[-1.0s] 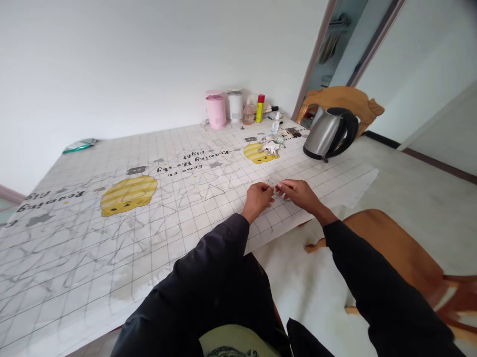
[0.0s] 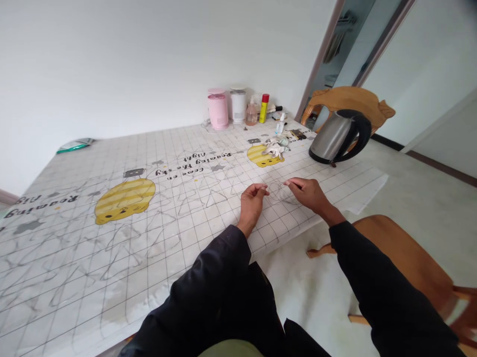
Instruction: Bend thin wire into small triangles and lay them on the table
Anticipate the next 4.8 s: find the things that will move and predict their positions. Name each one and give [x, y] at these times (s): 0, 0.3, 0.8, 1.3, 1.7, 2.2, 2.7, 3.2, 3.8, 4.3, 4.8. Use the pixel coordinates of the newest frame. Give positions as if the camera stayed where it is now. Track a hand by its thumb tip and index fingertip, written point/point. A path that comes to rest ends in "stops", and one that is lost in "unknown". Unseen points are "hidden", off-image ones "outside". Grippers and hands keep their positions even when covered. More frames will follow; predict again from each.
thin wire piece: [279, 184] [283, 184] [292, 176] [300, 170] [298, 174] [297, 173] [234, 203] [167, 250] [133, 274] [139, 261] [143, 269]
left hand: [265, 186]/[267, 189] [266, 185]/[269, 186] [271, 191]/[273, 193] [279, 198]/[278, 186] [295, 216]/[294, 190] [289, 203]/[283, 183] [225, 212]/[230, 212] [150, 275]/[164, 257] [107, 277]/[126, 277] [126, 277]/[141, 281] [138, 278]/[149, 284]
right hand: [286, 185]/[286, 191] [293, 182]/[291, 188] [302, 166]/[298, 170] [308, 163]/[305, 169] [303, 170]/[302, 174] [306, 164]/[304, 168] [244, 195]/[242, 199] [184, 243]/[180, 246] [151, 268]/[147, 269] [158, 251]/[156, 249] [157, 250]/[156, 253]

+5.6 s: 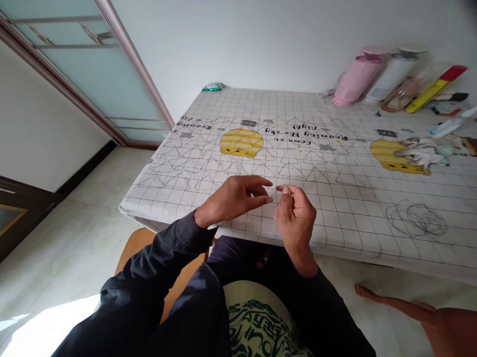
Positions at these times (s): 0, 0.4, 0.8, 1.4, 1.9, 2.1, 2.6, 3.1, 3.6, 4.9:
thin wire piece: [275, 188] [276, 190] [283, 195] [282, 196] [271, 201] [279, 195] [272, 191] [266, 196] [275, 207] [269, 204]
left hand: [273, 199]/[277, 187] [259, 199]/[276, 194] [265, 214]/[262, 225] [273, 208]/[273, 196] [261, 197]/[268, 203] [259, 199]/[260, 184] [258, 196]/[266, 215] [249, 191]/[262, 205] [264, 214]/[268, 209] [273, 210]/[275, 217]
right hand: [286, 188]/[276, 191] [286, 188]/[277, 194] [314, 186]/[301, 188] [298, 194]/[289, 198] [286, 199]/[279, 204] [301, 194]/[292, 200] [295, 202]/[290, 206] [287, 205]/[283, 205] [281, 212]/[278, 213] [301, 198]/[301, 184]

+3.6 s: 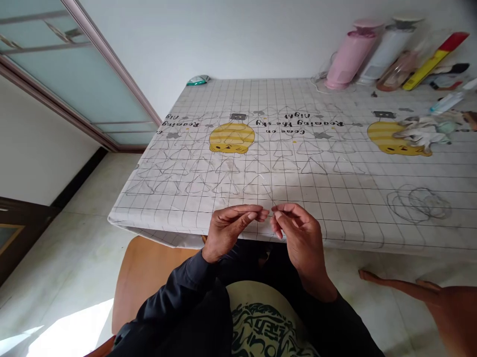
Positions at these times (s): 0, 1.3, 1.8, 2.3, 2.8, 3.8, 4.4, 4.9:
thin wire piece: [268, 206] [262, 202] [257, 199] [252, 198] [248, 197] [254, 192] [260, 201] [262, 201]
left hand: [257, 215]/[262, 209] [267, 209]/[271, 216] [262, 212]/[263, 228] [250, 199]/[255, 211] [251, 198]/[254, 212] [243, 198]/[246, 196] [261, 208]/[256, 206] [258, 205]/[259, 205]
right hand: [276, 211]/[273, 212] [296, 194]/[295, 179] [271, 194]/[253, 196] [266, 202]/[263, 214] [265, 207]/[253, 214] [264, 205]/[259, 204] [267, 204]/[263, 202] [271, 206]/[267, 202]

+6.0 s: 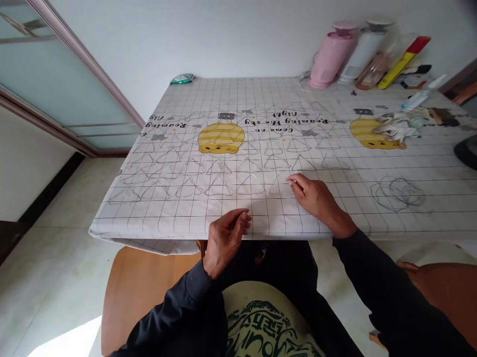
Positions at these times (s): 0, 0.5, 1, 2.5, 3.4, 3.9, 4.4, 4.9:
thin wire piece: [274, 178] [295, 166] hidden hidden hidden hidden hidden hidden
thin wire piece: hidden hidden hidden [427, 176] [305, 186] [285, 199] [285, 204] [281, 207]
left hand: [246, 215]/[249, 213] [251, 244]/[257, 231] unknown
right hand: [292, 184]/[287, 185] [305, 178]/[300, 177] [360, 213]/[351, 210] [433, 163]/[444, 166] [315, 182]/[315, 185] [300, 200]/[298, 202] [290, 199]/[285, 199] [288, 206]/[281, 214]

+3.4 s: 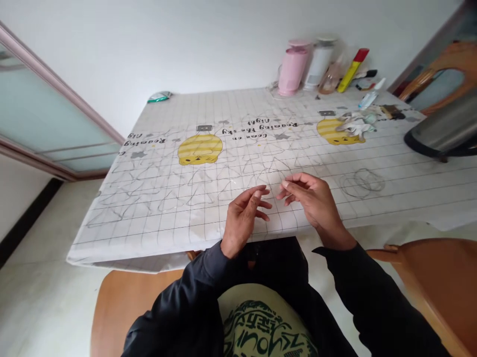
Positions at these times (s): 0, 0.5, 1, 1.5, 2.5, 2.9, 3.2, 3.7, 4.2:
thin wire piece: [274, 186] [259, 200] [258, 204] [256, 209] [254, 212] [247, 209] [249, 207] [254, 211] [251, 204]
left hand: [263, 191]/[267, 189] [241, 196]/[248, 198] [250, 204]/[257, 205] [249, 211]/[256, 216] [248, 206]/[251, 215] [245, 202]/[249, 215] [247, 207]/[251, 220] [255, 221]/[257, 231] [234, 198]/[242, 203]
right hand: [281, 181]/[284, 184] [272, 199]/[272, 201] [262, 199]/[259, 200] [262, 206]/[259, 215] [265, 214]/[254, 212] [260, 211]/[248, 207] [260, 207]/[253, 205] [257, 208]/[254, 208] [262, 207]/[256, 203]

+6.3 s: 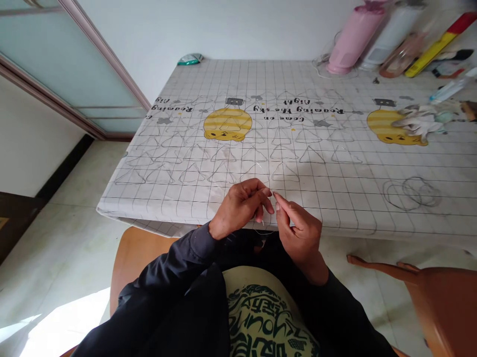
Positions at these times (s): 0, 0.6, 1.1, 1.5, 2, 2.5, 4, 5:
thin wire piece: [270, 196] [269, 198] [269, 205] [271, 205] [271, 205] [271, 206] [292, 193] [287, 197]
left hand: [275, 190]/[269, 201] [273, 191]/[263, 200] [269, 189]/[260, 198] [267, 185]/[259, 195] [268, 186]/[260, 196] [266, 182]/[259, 192] [285, 174]/[283, 189] [275, 196]/[275, 206]
right hand: [282, 208]/[271, 194] [279, 211]/[271, 195] [279, 213]/[269, 210] [280, 215]/[273, 209] [282, 216]/[270, 211] [283, 219]/[273, 215] [302, 197]/[302, 201] [306, 195]/[297, 201]

